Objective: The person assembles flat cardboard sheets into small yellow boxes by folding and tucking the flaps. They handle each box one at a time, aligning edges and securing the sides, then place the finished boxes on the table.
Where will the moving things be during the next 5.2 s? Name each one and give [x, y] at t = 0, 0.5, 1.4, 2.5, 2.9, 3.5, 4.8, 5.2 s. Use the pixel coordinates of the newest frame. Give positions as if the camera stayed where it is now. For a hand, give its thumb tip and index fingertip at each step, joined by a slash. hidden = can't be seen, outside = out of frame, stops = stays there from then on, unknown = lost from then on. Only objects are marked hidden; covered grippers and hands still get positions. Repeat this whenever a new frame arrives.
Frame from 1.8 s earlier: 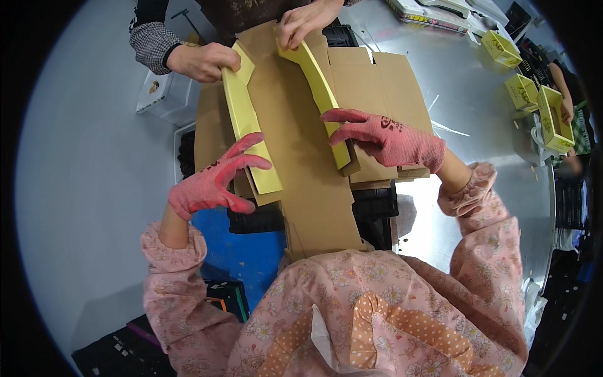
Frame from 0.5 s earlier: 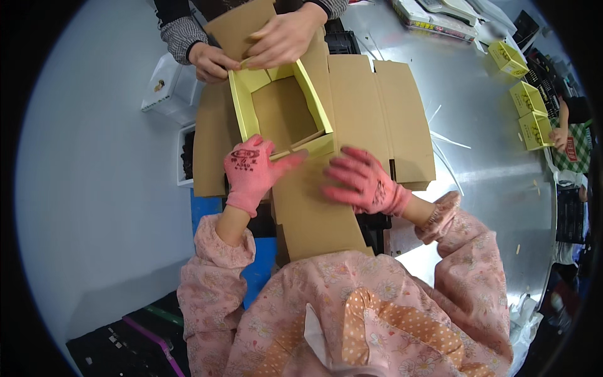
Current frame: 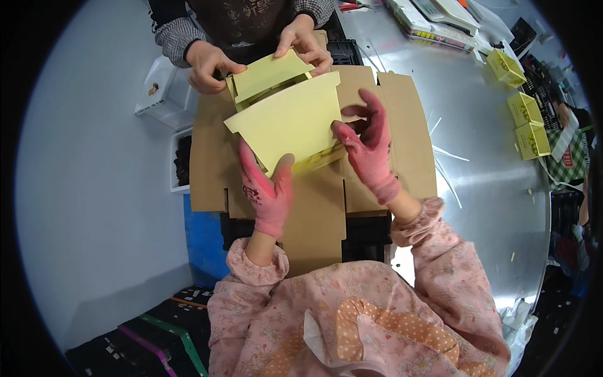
yellow cardboard box: [285, 118] [286, 120] [277, 149] [284, 161] [315, 150] [328, 153] [519, 117] [519, 117]
yellow cardboard box: [396, 132] [396, 132] [396, 132] [396, 132] [396, 132] [396, 132] [306, 160] [300, 172]
left hand: [285, 158]/[247, 134] [295, 179]/[277, 157] [311, 209]/[328, 189] [327, 193]/[320, 179] [268, 206]/[251, 177] [266, 202]/[279, 190] [196, 176]/[182, 175] [261, 182]/[244, 168]
right hand: [331, 129]/[345, 100] [341, 162]/[320, 136] [322, 179]/[322, 125] [341, 149]/[329, 98] [307, 205]/[291, 184] [312, 207]/[296, 196] [421, 161]/[439, 151] [358, 179]/[364, 161]

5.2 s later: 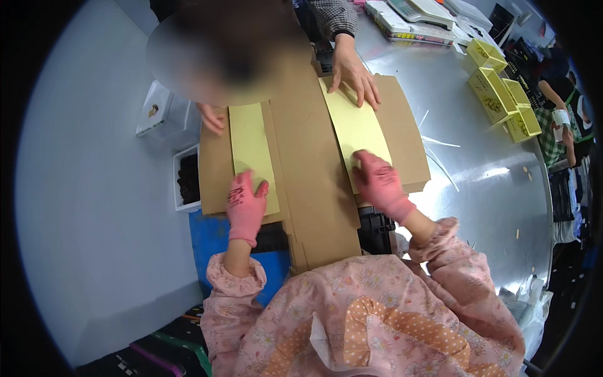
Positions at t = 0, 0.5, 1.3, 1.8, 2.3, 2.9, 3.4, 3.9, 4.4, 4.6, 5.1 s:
yellow cardboard box: [303, 160] [292, 152] [285, 142] [285, 130] [286, 134] [274, 140] [284, 132] [282, 126] [283, 133] [285, 134] [283, 140]
left hand: [266, 185]/[249, 174] [261, 179]/[235, 148] [283, 187]/[272, 177] [316, 189]/[290, 167] [305, 181]/[280, 177] [247, 178]/[252, 164] [285, 171]/[252, 153] [296, 174]/[286, 162] [317, 201]/[317, 164] [312, 203]/[321, 177] [303, 216]/[317, 206]
right hand: [356, 173]/[359, 156] [343, 153]/[354, 137] [334, 181]/[336, 156] [321, 170]/[330, 153] [365, 219]/[345, 210] [315, 150]/[320, 124] [329, 173]/[326, 129] [322, 172]/[327, 156] [323, 196]/[324, 143] [323, 191]/[323, 144] [321, 185]/[321, 143]

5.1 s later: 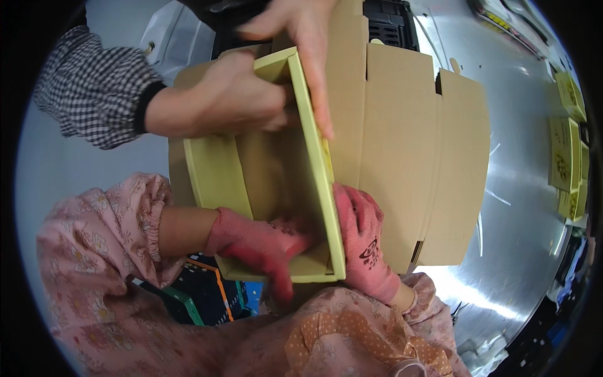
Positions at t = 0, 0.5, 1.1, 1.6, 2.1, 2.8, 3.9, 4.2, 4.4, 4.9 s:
yellow cardboard box: [273, 174] [271, 176] [274, 180] [277, 168] [291, 204] [291, 205] [283, 205] [281, 196] stops
left hand: [281, 302]/[312, 249] [296, 304]/[335, 238] [291, 303]/[344, 239] [312, 280]/[329, 261] [254, 228]/[254, 207] [254, 265]/[242, 228] [259, 251]/[232, 220] [321, 323]/[288, 286] [305, 294]/[294, 271] [310, 305]/[346, 251]
right hand: [321, 237]/[336, 184] [325, 236]/[338, 185] [329, 232]/[339, 181] [291, 294]/[261, 213] [310, 322]/[297, 283] [303, 314]/[291, 278] [297, 306]/[289, 288] [297, 302]/[298, 285] [343, 302]/[348, 254] [358, 268]/[356, 218]

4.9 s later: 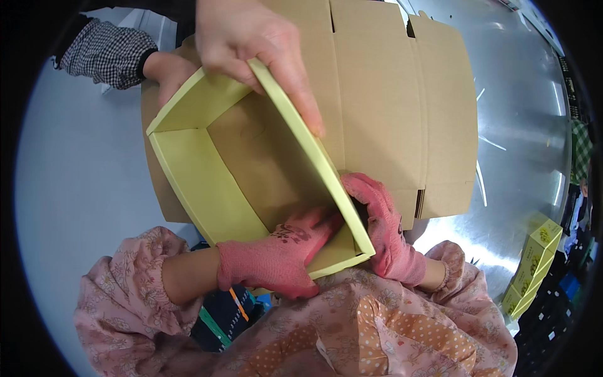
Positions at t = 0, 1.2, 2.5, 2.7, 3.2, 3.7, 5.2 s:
yellow cardboard box: [264, 170] [256, 169] [245, 186] [561, 109] stops
yellow cardboard box: [377, 113] [377, 113] [377, 113] [377, 113] [294, 125] [289, 156] [263, 194]
left hand: [314, 285]/[342, 218] [280, 284]/[320, 253] [228, 210]/[193, 180] [207, 226]/[176, 196] [174, 170]/[165, 165] [165, 198]/[151, 200] [244, 276]/[242, 235]
right hand: [359, 233]/[346, 179] [493, 190]/[479, 136] [323, 259]/[324, 241] [354, 249]/[373, 204] [448, 146]/[458, 142] [460, 157]/[487, 149] [400, 191]/[350, 183]

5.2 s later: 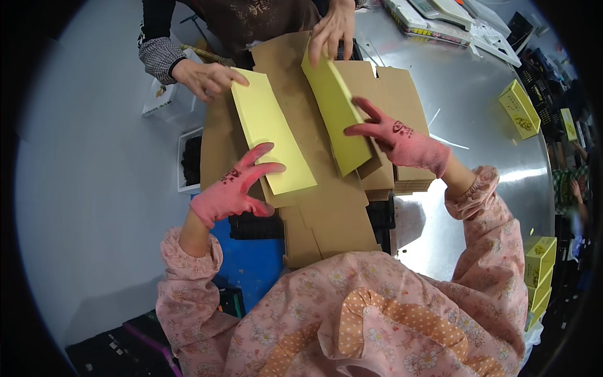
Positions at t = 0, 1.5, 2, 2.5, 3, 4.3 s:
yellow cardboard box: [303, 132] [283, 110] [294, 112] [295, 116] [295, 135] [296, 150]
left hand: [273, 209]/[279, 174] [292, 161]/[276, 148] [285, 143]/[256, 123] [303, 174]/[292, 150] [329, 182]/[352, 169] [319, 196]/[335, 182]
right hand: [379, 146]/[349, 135] [339, 205]/[327, 178] [329, 115]/[332, 89] [344, 154]/[330, 141] [337, 181]/[343, 123] [341, 136]/[346, 112]

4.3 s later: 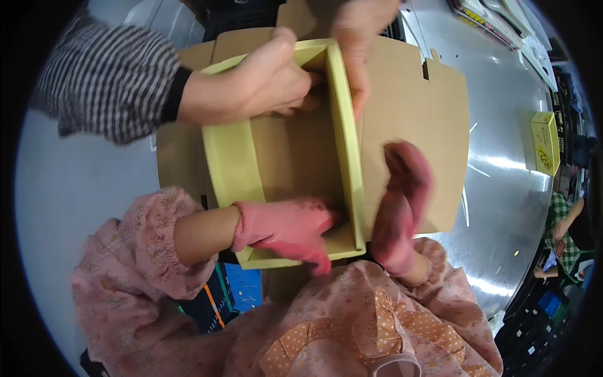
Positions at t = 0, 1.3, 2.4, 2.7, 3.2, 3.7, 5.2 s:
yellow cardboard box: [287, 156] [324, 141] [573, 239] stops
yellow cardboard box: [400, 118] [400, 118] [400, 118] [400, 118] [400, 118] [319, 117] [306, 132]
left hand: [321, 272]/[341, 232] [255, 219]/[255, 187] [182, 170]/[165, 155] [183, 155]/[158, 148] [173, 140]/[151, 128] [152, 154]/[125, 132] [266, 261]/[276, 223]
right hand: [373, 217]/[383, 149] [315, 290]/[292, 227] [427, 156]/[446, 135] [431, 188]/[445, 175] [432, 187]/[448, 182] [431, 185]/[456, 162] [394, 219]/[378, 190]

